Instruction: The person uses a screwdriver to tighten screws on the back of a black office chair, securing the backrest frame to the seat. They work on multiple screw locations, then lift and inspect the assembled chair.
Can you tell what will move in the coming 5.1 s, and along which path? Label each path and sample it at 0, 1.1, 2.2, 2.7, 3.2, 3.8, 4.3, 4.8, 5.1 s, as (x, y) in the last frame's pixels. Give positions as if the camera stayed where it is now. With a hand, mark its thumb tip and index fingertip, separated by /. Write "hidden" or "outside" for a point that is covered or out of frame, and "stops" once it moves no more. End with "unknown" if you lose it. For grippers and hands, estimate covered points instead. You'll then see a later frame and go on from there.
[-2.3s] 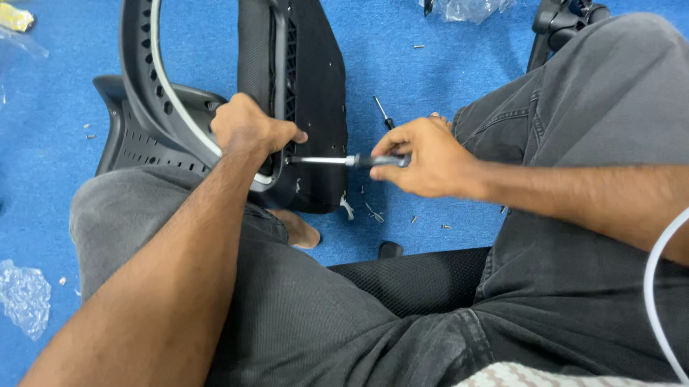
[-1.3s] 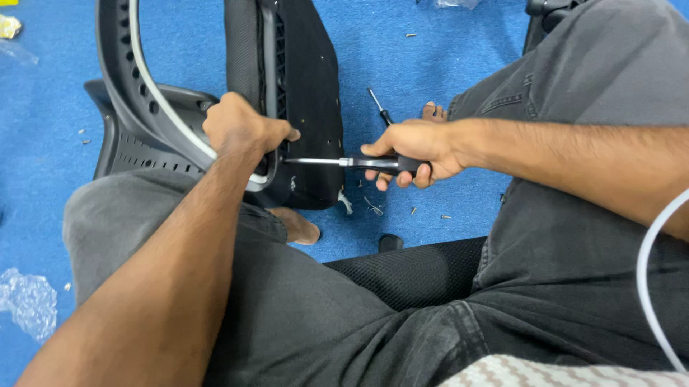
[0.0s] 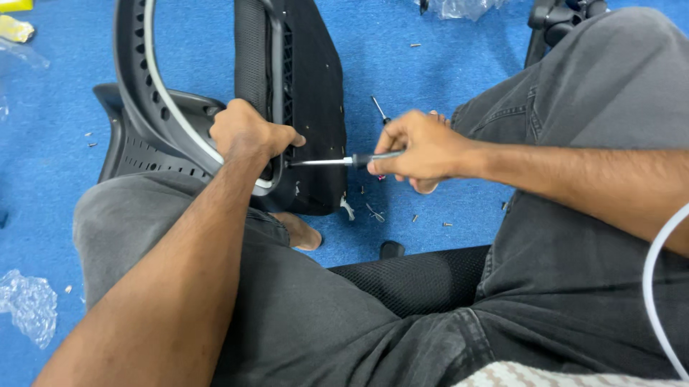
right hand: (378, 166)/(388, 169) (371, 162)/(376, 159) (365, 178)/(360, 164) (351, 168)/(358, 187) (363, 160)/(375, 181) (376, 167)/(387, 164) (367, 170)/(377, 162) (367, 169)/(378, 166) (365, 173)/(374, 170)

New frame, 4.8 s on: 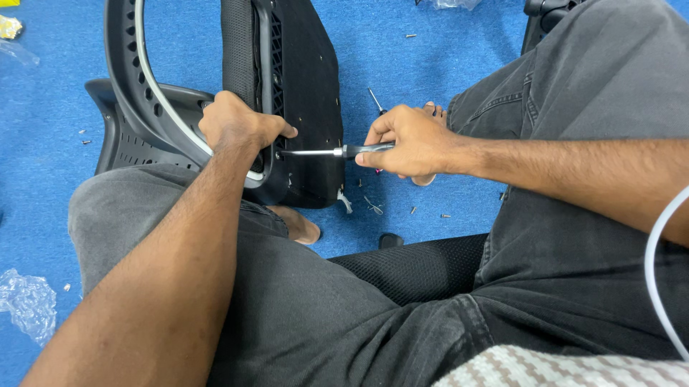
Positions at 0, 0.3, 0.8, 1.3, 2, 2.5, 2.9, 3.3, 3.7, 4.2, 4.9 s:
large black-handled screwdriver: (351, 152) (351, 156) (354, 168) (356, 169) (355, 160) (354, 140) (357, 152) (357, 166) (352, 166) (354, 153) (353, 159)
right hand: (364, 160)/(376, 158) (363, 165)/(373, 162) (343, 163)/(355, 188) (354, 158)/(358, 184) (362, 162)/(368, 177) (370, 153)/(385, 150) (370, 150)/(374, 158) (359, 163)/(367, 186) (360, 167)/(380, 180) (364, 154)/(367, 160) (366, 163)/(376, 170)

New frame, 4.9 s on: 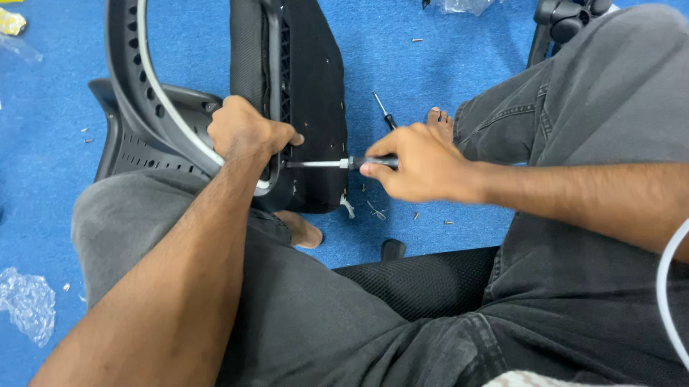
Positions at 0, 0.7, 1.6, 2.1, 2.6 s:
large black-handled screwdriver: (357, 163) (358, 174) (351, 171) (370, 137) (382, 138)
left hand: (300, 139)/(255, 126) (301, 142)/(253, 129) (297, 140)/(235, 120) (281, 114)/(228, 116) (274, 104)/(220, 115)
right hand: (371, 168)/(380, 176) (354, 171)/(365, 194) (361, 192)/(367, 192) (385, 151)/(395, 151) (390, 141)/(406, 136)

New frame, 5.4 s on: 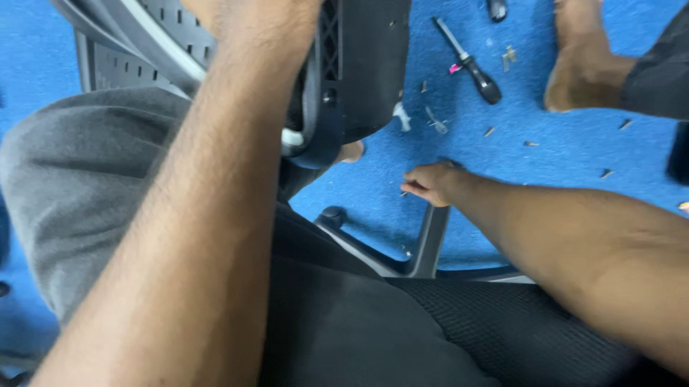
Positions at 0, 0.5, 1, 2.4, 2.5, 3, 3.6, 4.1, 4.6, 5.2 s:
small metal screw: (404, 193) (415, 173) hidden (452, 234) (461, 230) hidden hidden outside outside outside
right hand: (407, 174)/(408, 176) (422, 172)/(420, 178) (385, 133)/(390, 137) (469, 234)/(473, 229) (479, 239)/(480, 221) (500, 200)/(513, 171) (457, 119)/(470, 142) outside outside outside

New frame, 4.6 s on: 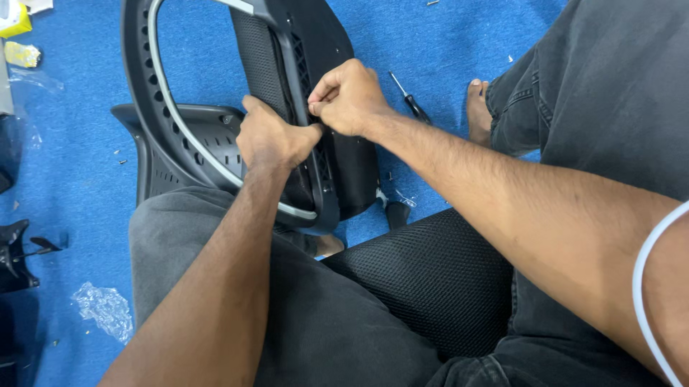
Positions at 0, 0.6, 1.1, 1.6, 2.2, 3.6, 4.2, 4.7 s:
black office chair seat with armrest and backrest: (280, 105) (279, 101) (283, 94) (284, 91) (286, 93) (285, 99) (279, 100) (275, 96)
small metal screw: (310, 105) (312, 104) (320, 98) stops
left hand: (322, 128)/(262, 114) (324, 118)/(257, 107) (336, 119)/(265, 101) (341, 124)/(267, 102) (261, 73)/(264, 97) (337, 111)/(269, 110) (333, 106)/(267, 107) (333, 105)/(268, 107)
right hand: (313, 107)/(314, 104) (319, 108)/(317, 98) (324, 97)/(323, 96) (336, 97)/(329, 94) (311, 117)/(310, 128) (325, 99)/(325, 96) (329, 98)/(330, 99) (329, 95)/(331, 99)

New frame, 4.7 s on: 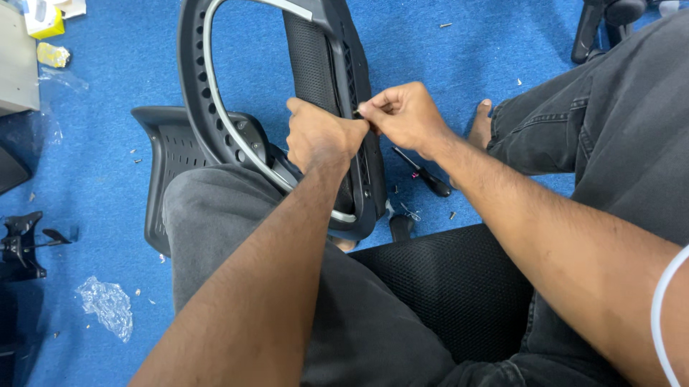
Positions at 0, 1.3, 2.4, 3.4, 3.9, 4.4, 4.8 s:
small metal screw: (357, 111) (356, 108) (361, 107) (369, 106) stops
left hand: (370, 117)/(305, 114) (370, 121)/(306, 113) (373, 111)/(308, 104) (381, 112)/(315, 101) (383, 112)/(315, 99) (383, 111)/(316, 100) (385, 116)/(316, 100)
right hand: (362, 108)/(363, 112) (362, 103)/(364, 111) (363, 103)/(364, 103) (375, 91)/(376, 102) (375, 97)/(374, 101) stops

